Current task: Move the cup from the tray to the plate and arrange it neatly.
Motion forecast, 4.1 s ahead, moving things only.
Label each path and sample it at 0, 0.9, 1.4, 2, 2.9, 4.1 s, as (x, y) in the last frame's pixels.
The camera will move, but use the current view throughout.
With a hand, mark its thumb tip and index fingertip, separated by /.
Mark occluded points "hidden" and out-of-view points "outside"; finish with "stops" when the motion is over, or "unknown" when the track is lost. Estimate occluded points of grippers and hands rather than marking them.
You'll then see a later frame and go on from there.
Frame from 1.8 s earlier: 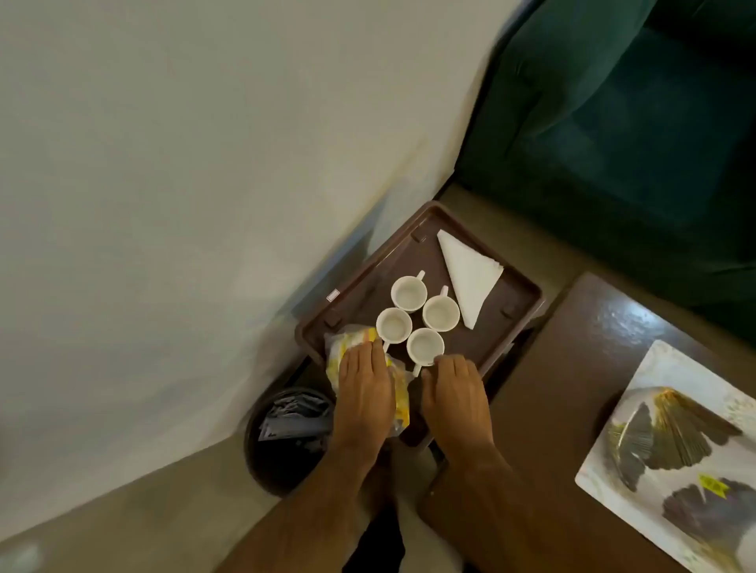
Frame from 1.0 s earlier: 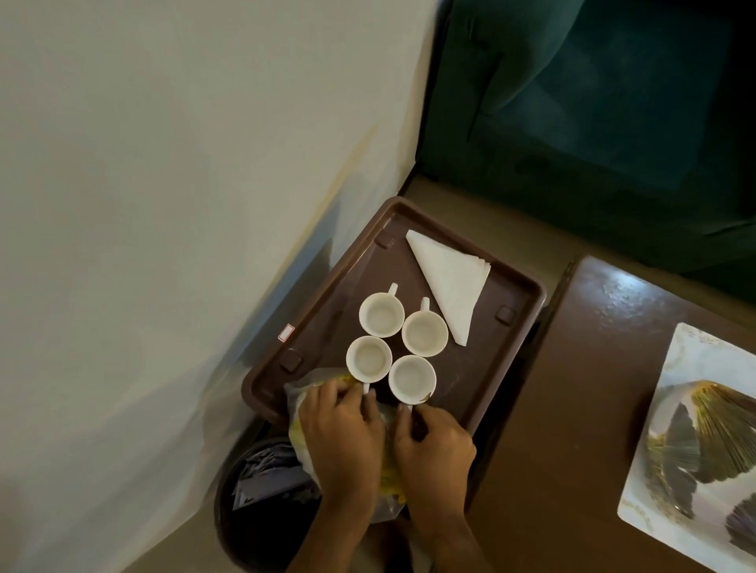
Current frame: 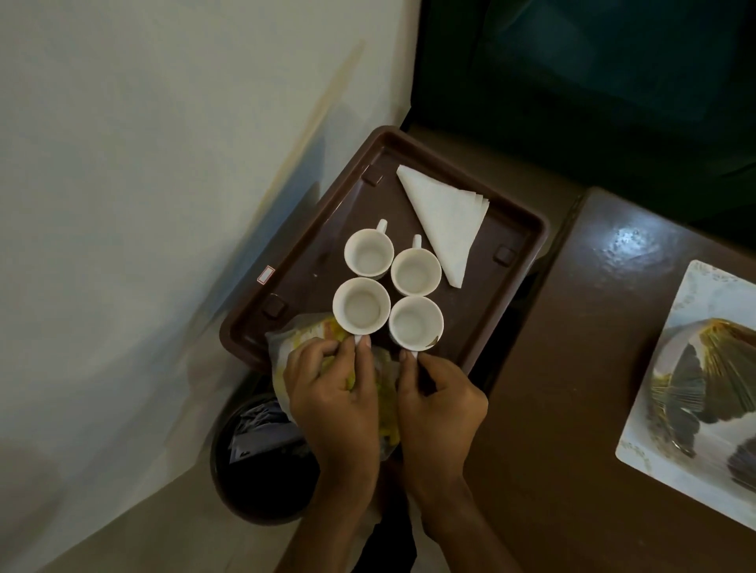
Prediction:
white cup: (361, 306) (656, 404) outside outside outside outside
white cup: (416, 323) outside outside outside outside hidden
left hand: (356, 340)/(352, 342) (648, 447)/(642, 444) outside outside outside (426, 264)/(412, 236)
right hand: (412, 355)/(404, 370) (710, 452)/(698, 466) outside outside outside (480, 296)/(491, 255)

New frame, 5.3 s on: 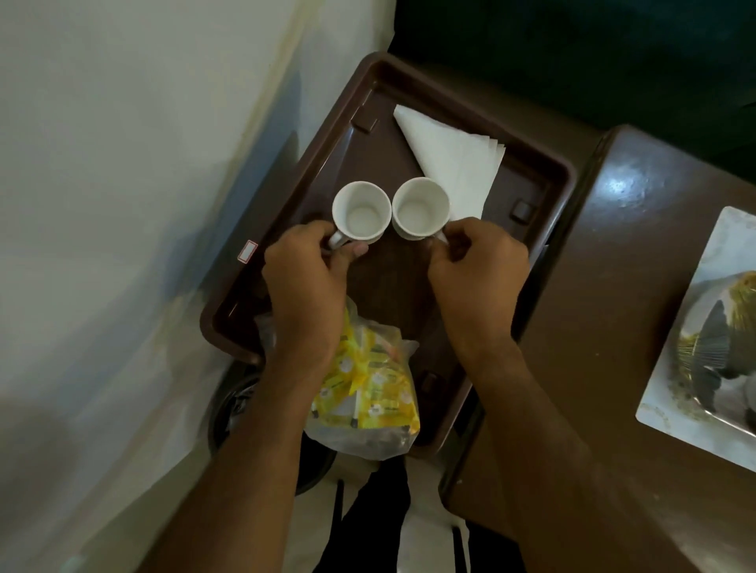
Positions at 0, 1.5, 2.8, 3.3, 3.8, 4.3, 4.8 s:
white cup: (361, 211) (656, 281) outside outside outside stops
white cup: (421, 208) (715, 282) outside outside outside outside outside
left hand: (358, 235)/(342, 232) (654, 319)/(641, 306) outside outside outside outside outside
right hand: (437, 239)/(441, 238) (712, 322)/(707, 319) outside outside outside outside outside

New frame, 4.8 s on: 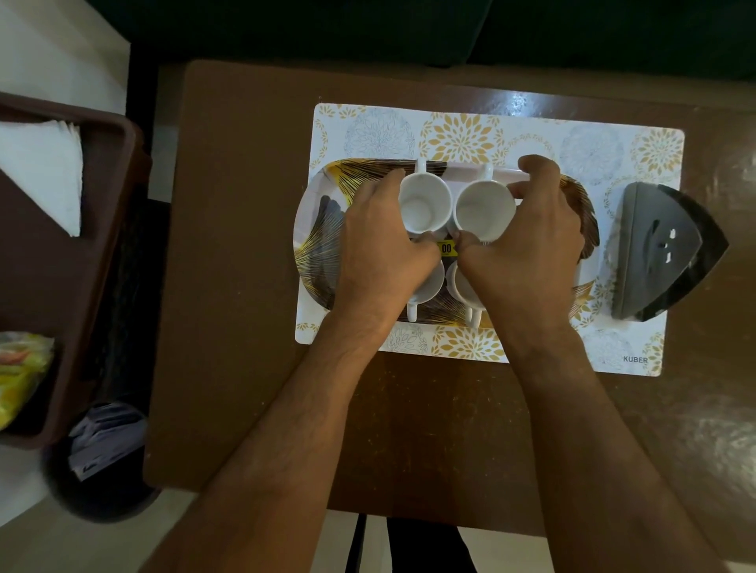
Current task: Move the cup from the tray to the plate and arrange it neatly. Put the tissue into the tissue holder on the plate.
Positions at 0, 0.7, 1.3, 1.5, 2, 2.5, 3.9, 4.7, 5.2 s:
white cup: (429, 281) (429, 281) (412, 272) (412, 271) (414, 269) (407, 277) stops
white cup: (461, 287) (461, 287) (479, 281) (480, 280) (478, 277) hidden hidden hidden (477, 279)
folded white tissues: (47, 164) (47, 164) (47, 164) (47, 164) (47, 164) (47, 164) (51, 164) (1, 192) (97, 215)
left hand: (428, 233)/(407, 179) (420, 259)/(376, 203) (432, 301)/(393, 252) (432, 300)/(395, 252) (431, 300)/(394, 251) (349, 279)/(299, 229) outside outside (23, 208)/(43, 193)
right hand: (462, 230)/(526, 164) (451, 260)/(521, 206) (450, 292)/(501, 260) (450, 294)/(500, 260) (449, 292)/(495, 261) (378, 274)/(442, 219) (37, 164)/(60, 129) outside/(10, 156) (89, 185)/(103, 194)

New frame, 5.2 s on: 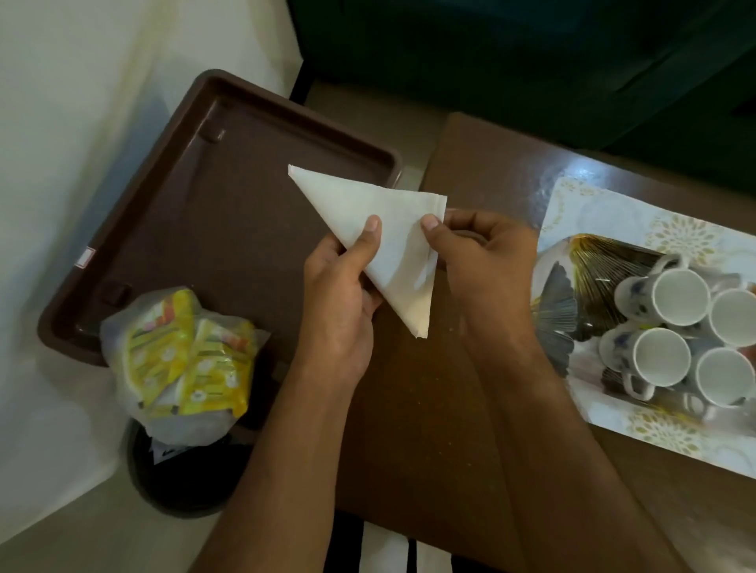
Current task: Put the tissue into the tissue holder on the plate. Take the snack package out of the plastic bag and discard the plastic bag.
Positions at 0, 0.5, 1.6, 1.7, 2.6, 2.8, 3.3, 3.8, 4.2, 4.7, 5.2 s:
folded white tissues: (384, 233) (549, 300) outside outside outside outside outside outside outside hidden hidden
left hand: (377, 223)/(374, 209) (530, 289)/(533, 273) outside outside outside outside outside outside outside (514, 307)/(500, 268) (246, 338)/(232, 308)
right hand: (428, 214)/(431, 223) (578, 275)/(602, 250) outside outside outside outside outside outside outside (547, 318)/(570, 279) (276, 321)/(289, 276)

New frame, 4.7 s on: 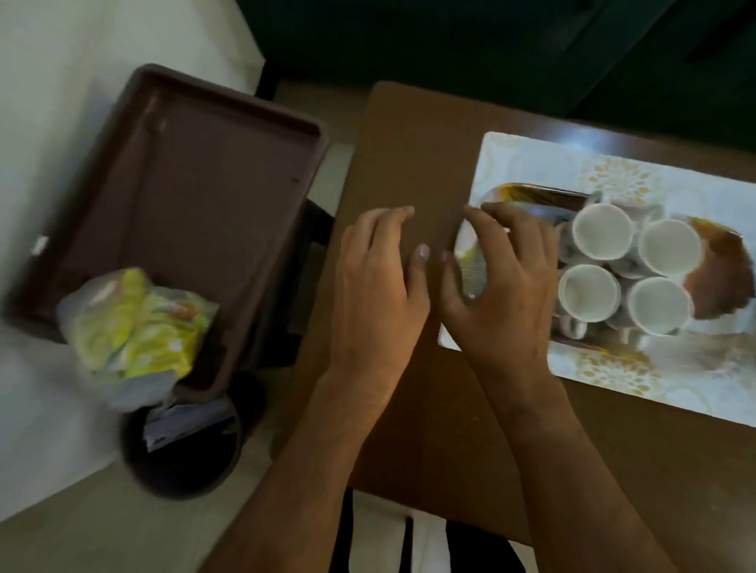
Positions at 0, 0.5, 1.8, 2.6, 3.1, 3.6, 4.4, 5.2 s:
clear plastic zip bag: (135, 337) (135, 337) (222, 255) (227, 236) (229, 240) (220, 212) (192, 217) (221, 244)
yellow snack packet: (109, 317) (109, 317) (144, 234) (166, 207) (148, 217) (144, 203) (121, 199) (161, 201)
yellow snack packet: (165, 336) hidden (214, 282) (226, 263) (231, 258) (230, 219) (193, 194) (227, 249)
left hand: (422, 244)/(408, 208) (176, 298)/(163, 271) (118, 287)/(136, 285) (90, 263)/(124, 258) (133, 294)/(149, 275) (98, 251)/(118, 245) outside/(39, 260) (140, 275)/(129, 262)
right hand: (457, 252)/(478, 212) (202, 279)/(212, 235) (176, 246)/(203, 242) (197, 213)/(237, 182) (135, 350)/(121, 287) (176, 271)/(163, 254) (197, 216)/(175, 209) (194, 180)/(200, 159)

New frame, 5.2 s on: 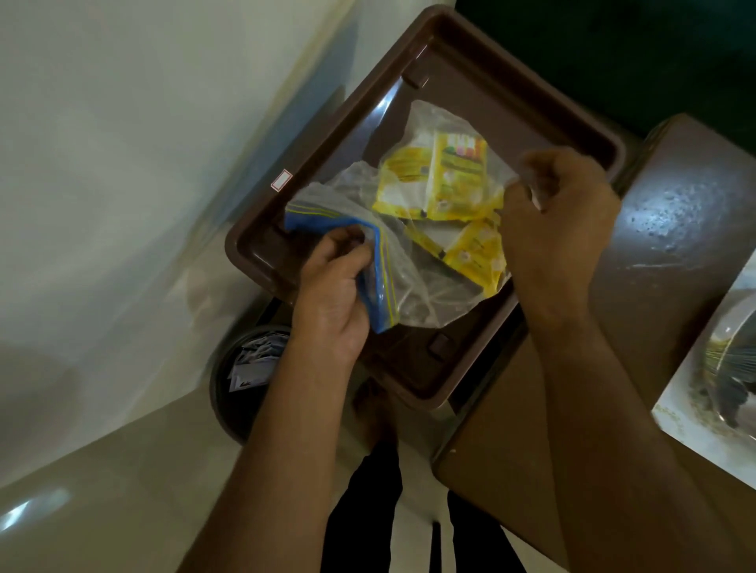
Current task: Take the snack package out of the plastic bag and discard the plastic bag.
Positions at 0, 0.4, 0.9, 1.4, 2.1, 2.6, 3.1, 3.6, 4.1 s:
clear plastic zip bag: (416, 225) (407, 231) (432, 228) (499, 188) (439, 218) (456, 249) (468, 251) (488, 285) (505, 305)
yellow snack packet: (432, 177) (421, 192) (452, 184) (534, 146) (469, 213) (486, 223) (499, 217) (512, 243) (500, 253)
yellow snack packet: (470, 248) (453, 270) (473, 275) (455, 238) (383, 181) (420, 186) (436, 162) (446, 143) (446, 143)
left hand: (376, 248)/(373, 231) (356, 238)/(356, 230) (353, 205)/(343, 242) (391, 226)/(373, 251) (395, 306)/(395, 219) (432, 249)/(394, 205) (446, 274)/(401, 209) (411, 271)/(417, 230) (411, 269)/(333, 192)
right hand: (521, 179)/(523, 153) (488, 191)/(503, 174) (522, 194)/(531, 192) (551, 174)/(594, 138) (553, 225)/(549, 222) (542, 223)/(563, 252) (546, 249)/(573, 215) (567, 245)/(591, 262) (623, 245)/(687, 171)

